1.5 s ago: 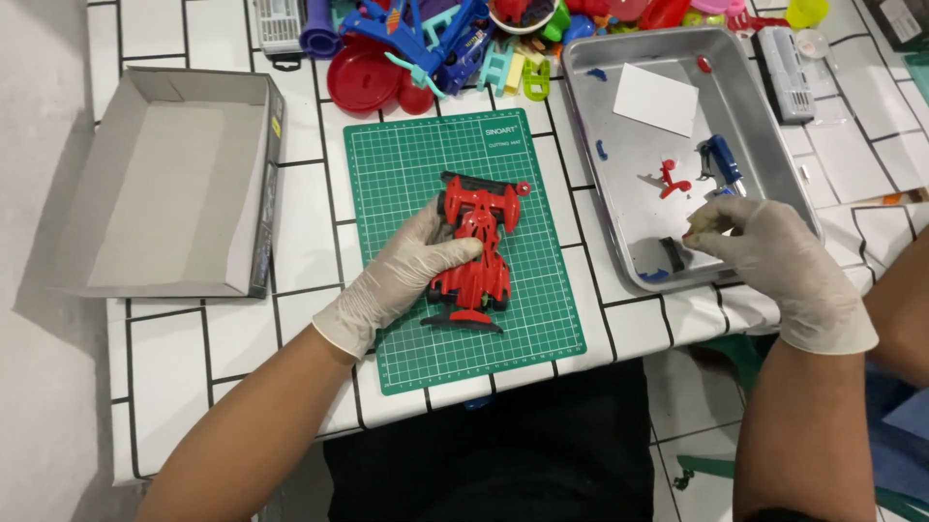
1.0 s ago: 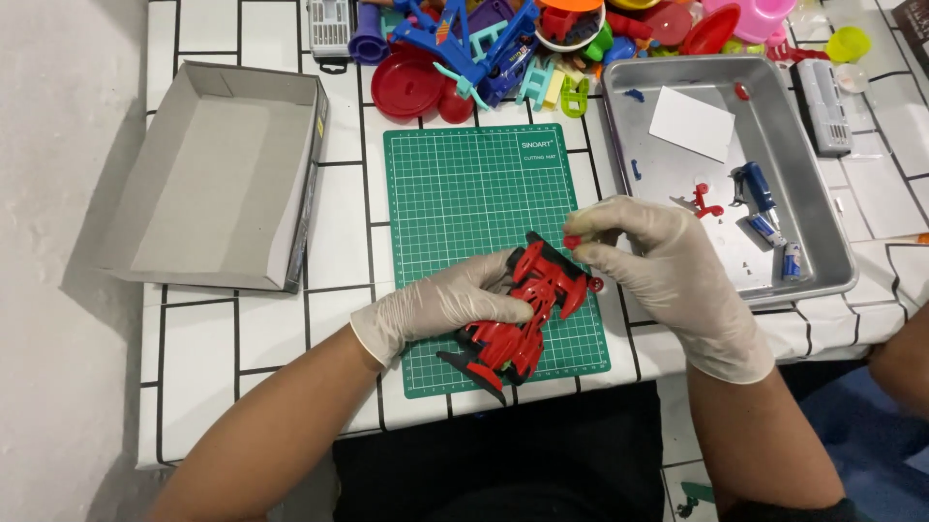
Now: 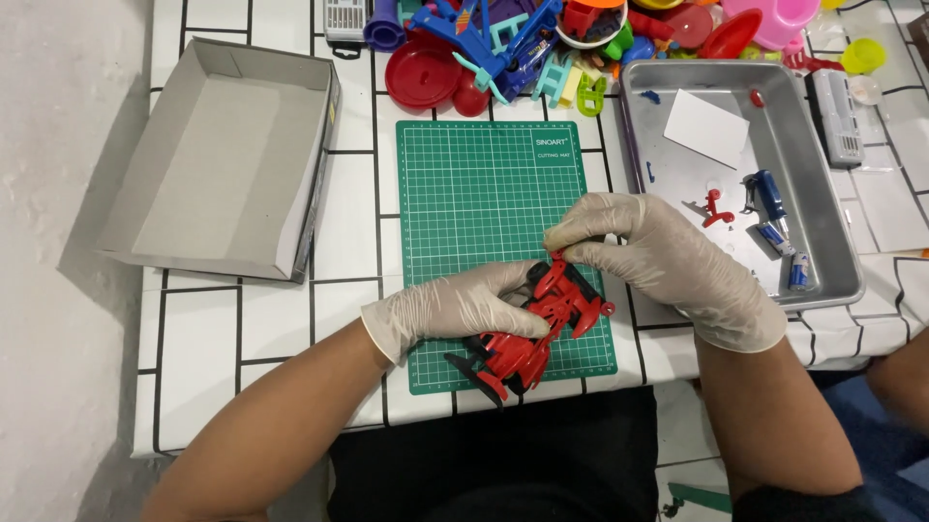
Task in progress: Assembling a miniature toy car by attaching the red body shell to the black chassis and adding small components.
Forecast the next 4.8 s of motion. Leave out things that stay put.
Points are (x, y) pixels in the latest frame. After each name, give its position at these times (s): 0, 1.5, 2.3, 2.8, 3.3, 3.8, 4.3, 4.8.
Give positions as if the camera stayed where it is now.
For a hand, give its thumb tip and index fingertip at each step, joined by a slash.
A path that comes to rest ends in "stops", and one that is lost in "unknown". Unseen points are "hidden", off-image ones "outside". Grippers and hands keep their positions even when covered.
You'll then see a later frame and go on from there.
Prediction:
red and black toy car: (536, 325) (535, 288) (532, 286) (537, 301) stops
small red guide roller: (556, 255) (533, 214) (530, 212) (544, 231) stops
tiny metal screw: hidden hidden (750, 258) (556, 233) hidden hidden hidden hidden
left hand: (552, 342)/(577, 304) (551, 292)/(556, 238) (546, 287)/(559, 232) (555, 314)/(559, 249) (554, 313)/(558, 243) stops
right hand: (558, 259)/(540, 240) (786, 280)/(771, 271) (756, 259)/(747, 260) (557, 233)/(561, 228) (551, 226)/(554, 223) (549, 229)/(550, 226) (544, 231)/(535, 219) (537, 231)/(534, 222)

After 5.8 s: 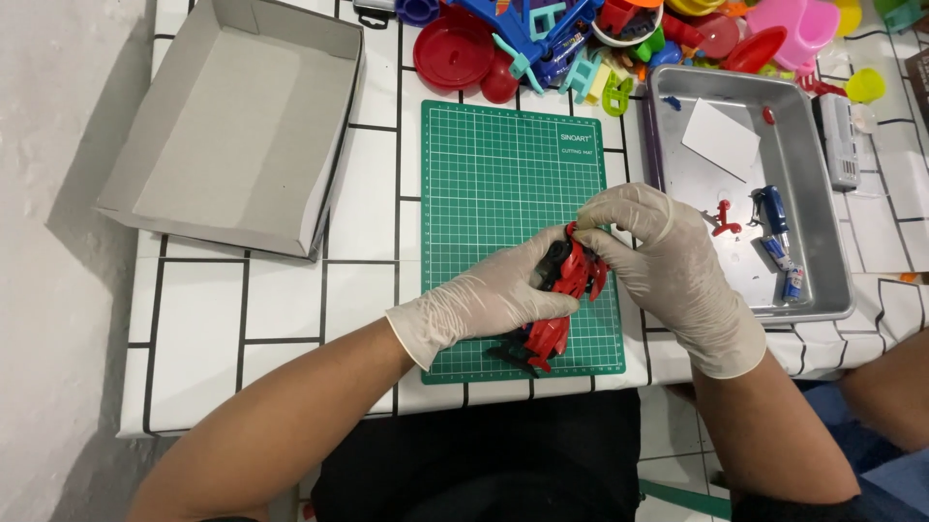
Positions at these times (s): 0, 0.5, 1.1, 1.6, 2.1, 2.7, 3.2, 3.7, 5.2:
right hand: (576, 233)/(578, 225) (580, 234)/(580, 229) (581, 233)/(578, 226) (574, 234)/(584, 233) (579, 226)/(577, 232) (586, 241)/(579, 232) (583, 244)/(577, 238) (576, 250)/(574, 234) (612, 236)/(613, 220)

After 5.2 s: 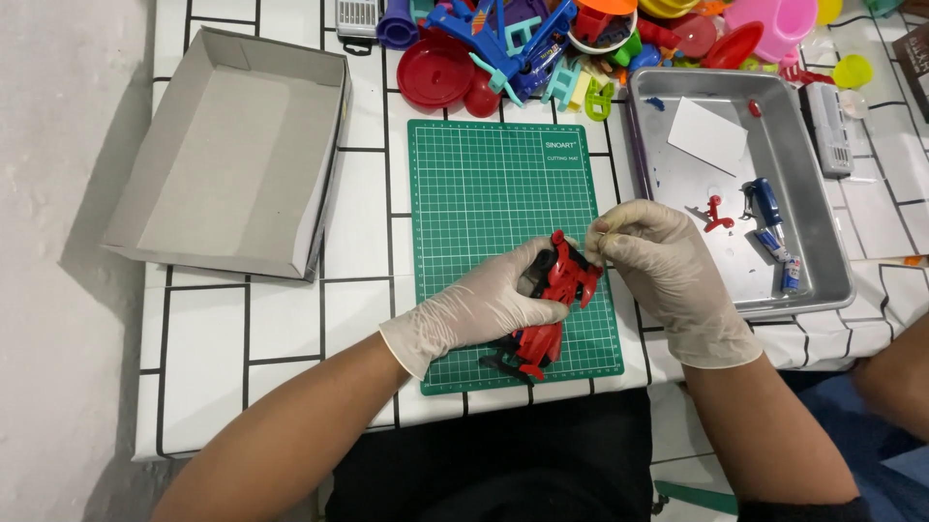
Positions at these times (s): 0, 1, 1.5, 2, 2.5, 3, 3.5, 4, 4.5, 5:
tiny metal screw: (585, 239) (595, 207) (570, 241) (560, 234) hidden hidden hidden hidden hidden hidden
left hand: (573, 322)/(574, 258) (567, 315)/(570, 260) (570, 318)/(570, 257) (567, 312)/(566, 250) stops
right hand: (599, 240)/(600, 224) (603, 218)/(603, 201) (568, 245)/(574, 238) (560, 235)/(563, 234) (552, 235)/(557, 233) (556, 236)/(559, 235) (555, 235)/(563, 235) (558, 239)/(564, 238) (565, 241)/(562, 232) (556, 240)/(566, 240)

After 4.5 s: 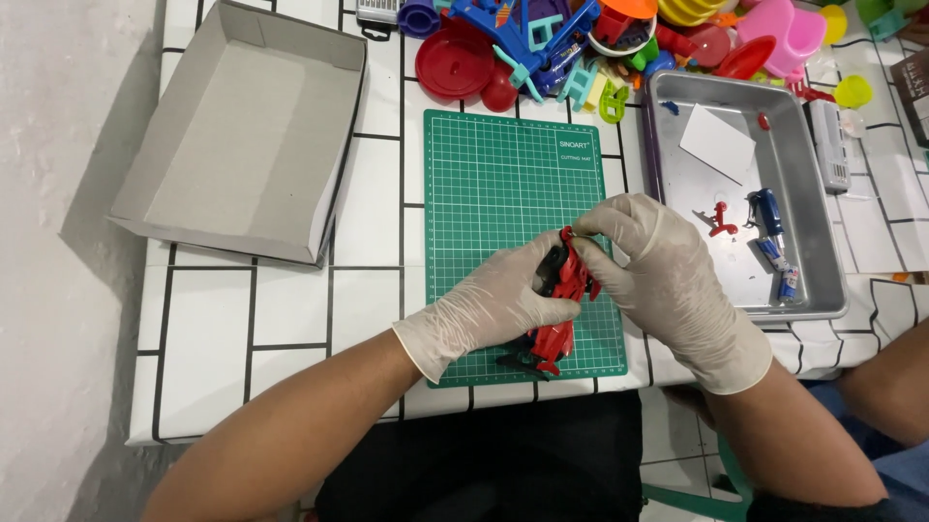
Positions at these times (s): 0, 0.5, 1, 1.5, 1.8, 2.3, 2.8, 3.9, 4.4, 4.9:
red and black toy car: (560, 302) (556, 302) (558, 286) (533, 216) (529, 203) (534, 199) (533, 201) (529, 193) (518, 185) (521, 182)
small red guide roller: (566, 233) (564, 233) (556, 215) (488, 154) (478, 144) (478, 147) (479, 146) (472, 142) (456, 144) (453, 155)
small red guide roller: (732, 229) (732, 229) (731, 229) (731, 229) (753, 221) (610, 271) (598, 270) (596, 257) (588, 235) (599, 222)
tiny metal screw: hidden hidden hidden (488, 153) (478, 143) (478, 145) (479, 144) (472, 140) (456, 143) (454, 153)
left hand: (580, 315)/(575, 251) (583, 317)/(573, 249) (582, 298)/(568, 244) (532, 200)/(532, 173) (532, 205)/(533, 181) (546, 201)/(534, 181) (549, 204)/(537, 176) (538, 196)/(526, 174) (515, 187)/(513, 165) (523, 197)/(522, 172)
right hand: (580, 240)/(578, 230) (570, 239)/(580, 239) (669, 231)/(662, 217) (739, 235)/(732, 234) (756, 222)/(762, 212) (600, 279)/(610, 257) (593, 275)/(595, 255) (585, 283)/(598, 248) (750, 207)/(737, 195) (734, 218)/(729, 220)

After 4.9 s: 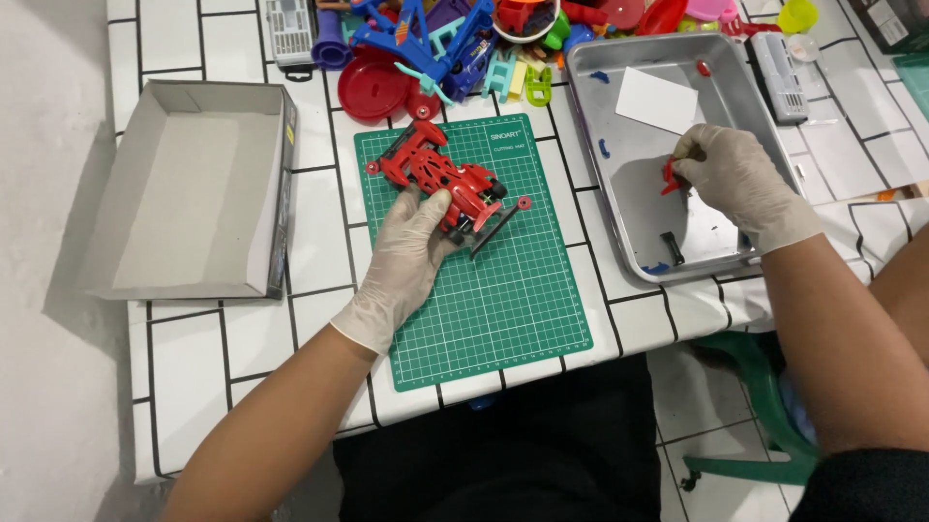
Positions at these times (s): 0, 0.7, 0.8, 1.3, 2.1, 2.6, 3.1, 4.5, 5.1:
red and black toy car: (443, 180) (448, 179) (447, 178) (447, 177) (438, 171) (452, 182) (460, 189) (463, 205) (462, 204)
small red guide roller: (372, 168) (374, 173) (374, 172) (373, 176) (364, 170) (384, 154) (399, 154) stops
small red guide roller: (524, 202) (528, 196) (529, 195) (528, 192) (516, 176) (527, 217) (527, 235) (524, 259) (523, 257)
small red guide roller: (672, 165) (485, 262) (485, 257) (483, 255) (484, 235) (470, 262) (460, 268) (449, 286) (448, 284)
tiny metal screw: (372, 167) (374, 171) (374, 171) (373, 174) (364, 168) (384, 153) (400, 153) stops
tiny metal screw: (688, 193) (688, 193) (688, 193) (688, 193) (688, 193) (688, 193) (692, 195) (529, 254) (524, 253)
left hand: (444, 194)/(445, 170) (471, 203)/(451, 169) (471, 204)/(450, 167) (471, 206)/(451, 167) (444, 194)/(432, 161) (454, 198)/(452, 167) (456, 203)/(461, 173) (483, 218)/(472, 187) (482, 218)/(468, 183)
right hand: (683, 169)/(678, 172) (485, 271)/(489, 247) (486, 268)/(489, 244) (481, 264)/(484, 243) (552, 254)/(562, 237) (722, 204)/(712, 188) (695, 193)/(692, 188) (542, 251)/(541, 248) (539, 249)/(535, 245)

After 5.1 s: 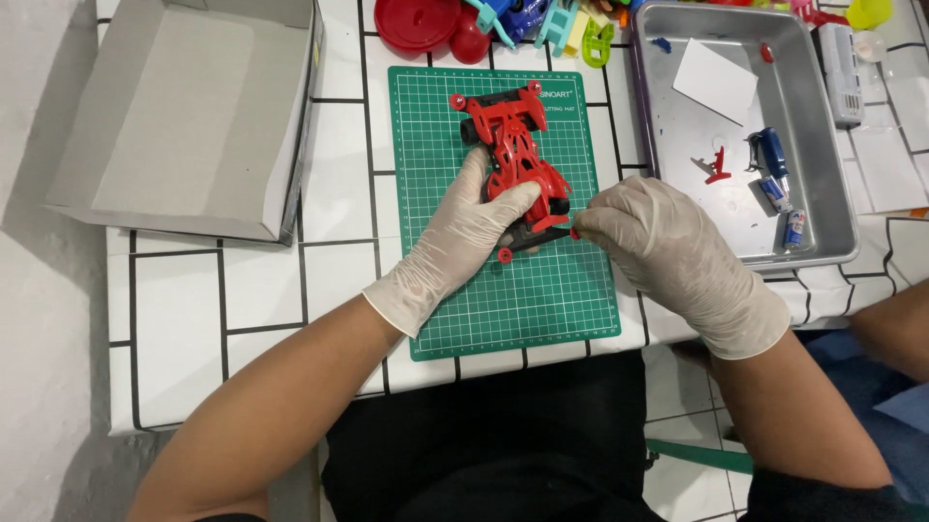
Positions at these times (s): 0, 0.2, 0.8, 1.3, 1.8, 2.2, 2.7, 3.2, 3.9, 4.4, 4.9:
red and black toy car: (515, 165) (515, 164) (507, 158) (508, 157) (511, 157) (515, 156) (517, 151) (529, 150) stops
small red guide roller: (575, 233) (573, 232) (575, 225) (576, 218) (577, 221) (583, 218) (590, 205) (604, 200) (608, 199) (606, 206) hidden
small red guide roller: (505, 255) (505, 255) (506, 250) (505, 250) (506, 250) (509, 251) (519, 242) (533, 242) (539, 242) (544, 249) (547, 251)
tiny metal screw: (576, 229) (575, 228) (578, 222) (581, 217) (579, 218) (591, 216) (599, 203) (614, 198) (620, 197) (613, 205) hidden
tiny metal screw: hidden hidden hidden hidden hidden hidden hidden hidden (752, 217) (682, 242) (555, 248)
left hand: (540, 185)/(521, 143) (537, 183)/(517, 141) (537, 179)/(509, 136) (538, 178)/(514, 134) (531, 179)/(524, 137) (538, 180)/(525, 139) (525, 176)/(518, 121) (540, 184)/(533, 133) (548, 183)/(544, 148) (549, 196)/(536, 148) (563, 205)/(518, 138)
right hand: (583, 226)/(580, 222) (585, 230)/(584, 221) (583, 224)/(586, 217) (583, 222)/(593, 216) (580, 221)/(583, 211) (595, 222)/(591, 205) (774, 226)/(759, 220) (782, 217)/(763, 223) (770, 223)/(754, 229) (695, 248)/(695, 234) (557, 253)/(562, 247)

